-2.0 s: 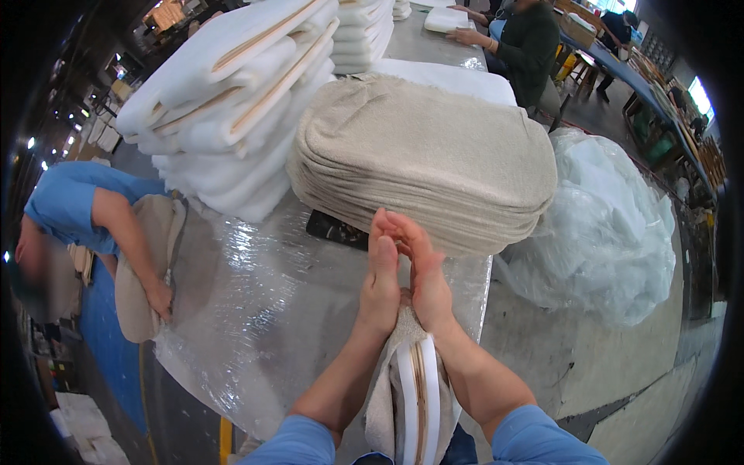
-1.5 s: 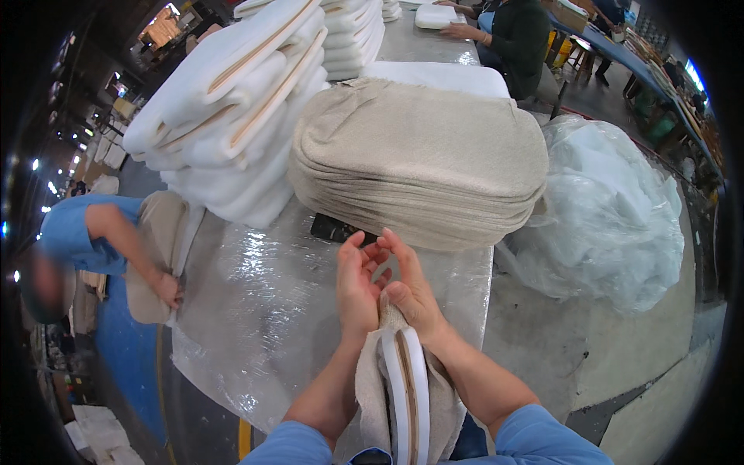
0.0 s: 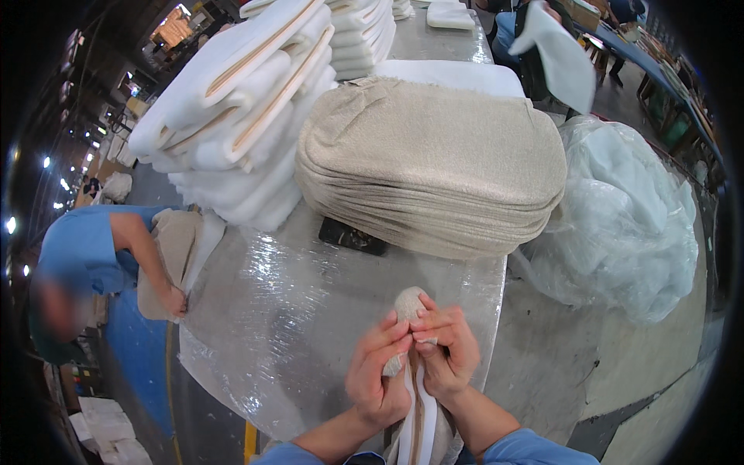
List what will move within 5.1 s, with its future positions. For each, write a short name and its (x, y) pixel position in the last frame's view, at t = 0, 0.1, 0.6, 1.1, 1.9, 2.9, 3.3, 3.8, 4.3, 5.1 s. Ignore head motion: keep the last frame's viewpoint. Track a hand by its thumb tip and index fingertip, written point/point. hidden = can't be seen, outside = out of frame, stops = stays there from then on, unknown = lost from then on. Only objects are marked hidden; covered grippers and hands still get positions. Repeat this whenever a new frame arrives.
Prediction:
padded panel in beige fabric cover: (416, 389) (417, 389) (424, 392) (427, 388) (444, 394) (426, 389) (421, 390) (432, 392) (431, 422) hidden
left hand: (397, 353)/(407, 339) (399, 359)/(409, 346) (412, 358)/(417, 340) (428, 348)/(445, 334) (419, 352)/(443, 331) (398, 264)/(409, 261) (413, 339)/(403, 311) (430, 348)/(425, 340) (408, 326)/(427, 292) (363, 460)/(376, 327)
right hand: (413, 338)/(417, 337) (415, 347)/(418, 344) (421, 345)/(424, 336) (499, 248)/(447, 236) (453, 258)/(405, 223) (455, 314)/(424, 239) (416, 334)/(412, 306) (434, 336)/(431, 314) (471, 299)/(427, 266) outside/(477, 365)

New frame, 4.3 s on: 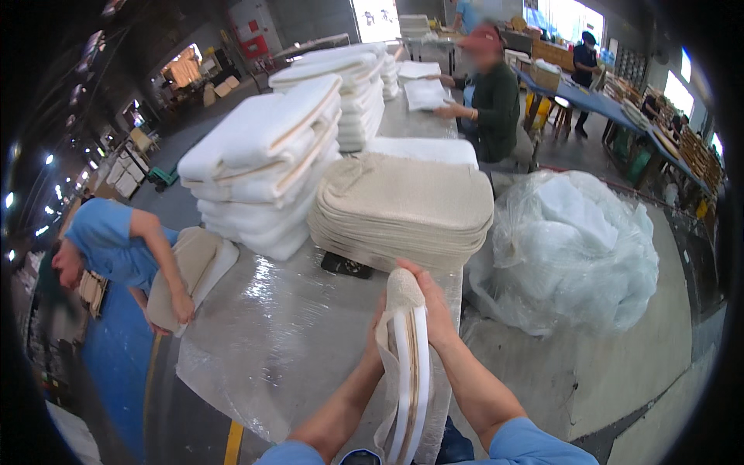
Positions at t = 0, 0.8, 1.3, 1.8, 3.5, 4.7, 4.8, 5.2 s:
padded panel in beige fabric cover: (407, 363) (387, 356) (393, 429) outside (311, 396) (387, 392) (394, 389) (393, 395)
left hand: (386, 304)/(398, 290) (368, 305)/(370, 256) (372, 362)/(386, 329) (382, 463)/(356, 393) (230, 363)/(243, 355) (345, 435)/(331, 414) (361, 422)/(344, 401) (410, 376)/(389, 364)
right hand: (422, 273)/(396, 263) (379, 369)/(410, 245) (373, 381)/(377, 342) (365, 406)/(355, 394) (369, 402)/(368, 371) (420, 303)/(404, 317) (420, 305)/(404, 317) (430, 311)/(408, 320)

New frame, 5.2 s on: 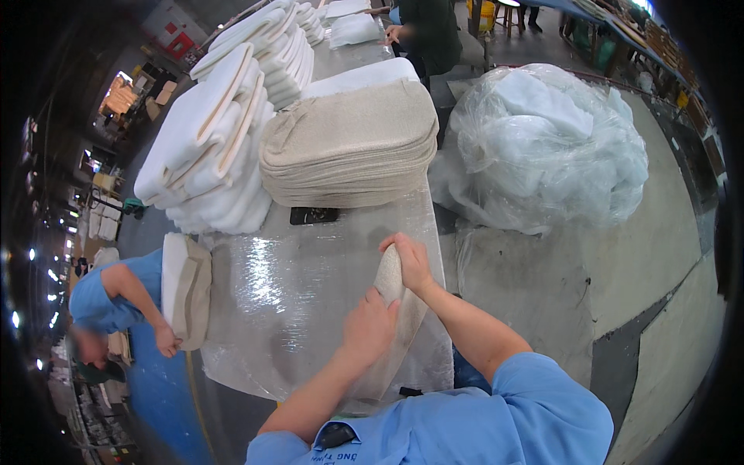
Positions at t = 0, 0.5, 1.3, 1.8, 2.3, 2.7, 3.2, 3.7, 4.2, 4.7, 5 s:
padded panel in beige fabric cover: (387, 329) (387, 328) (399, 332) (383, 328) (390, 335) (398, 334) (381, 336) (384, 349) (384, 343) (400, 368) (411, 367)
left hand: (397, 306)/(375, 298) (393, 299)/(380, 285) (394, 286)/(394, 276) (373, 282)/(377, 278) (424, 345)/(392, 306) (387, 302)/(388, 288) (349, 320)/(361, 315) (307, 394)/(329, 380) (312, 386)/(325, 378) (323, 410)/(331, 396) (347, 407)/(357, 407)
right hand: (400, 235)/(383, 249) (392, 225)/(379, 253) (415, 231)/(402, 261) (404, 229)/(390, 248) (402, 266)/(408, 277) (405, 228)/(402, 267) (397, 227)/(392, 249) (437, 220)/(416, 247) (436, 222)/(424, 250) (475, 271)/(455, 286) (454, 312)/(463, 300)

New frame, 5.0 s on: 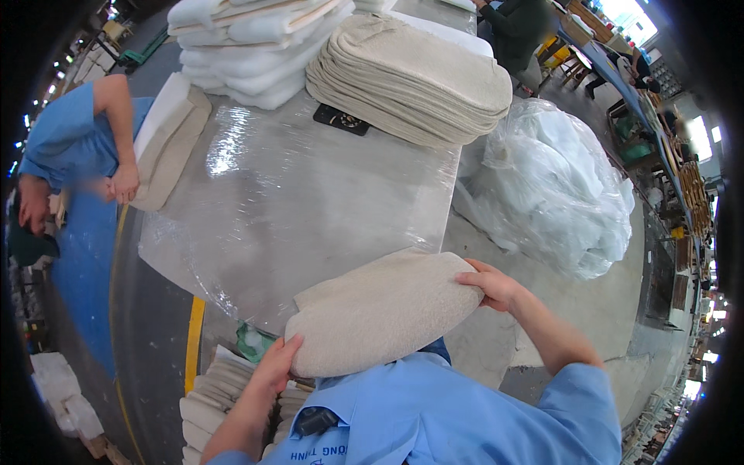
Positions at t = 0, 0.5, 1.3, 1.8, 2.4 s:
padded panel in beige fabric cover: (385, 313) (388, 322) (346, 240) (362, 245) (346, 247)
left hand: (298, 336)/(303, 338) (295, 320)/(299, 338) (228, 235)/(251, 225) (249, 236)/(262, 216) (245, 190)/(242, 164)
right hand: (455, 273)/(455, 267) (434, 269)/(450, 281) (486, 218)/(450, 212) (473, 220)/(445, 222) (445, 266)/(421, 265)

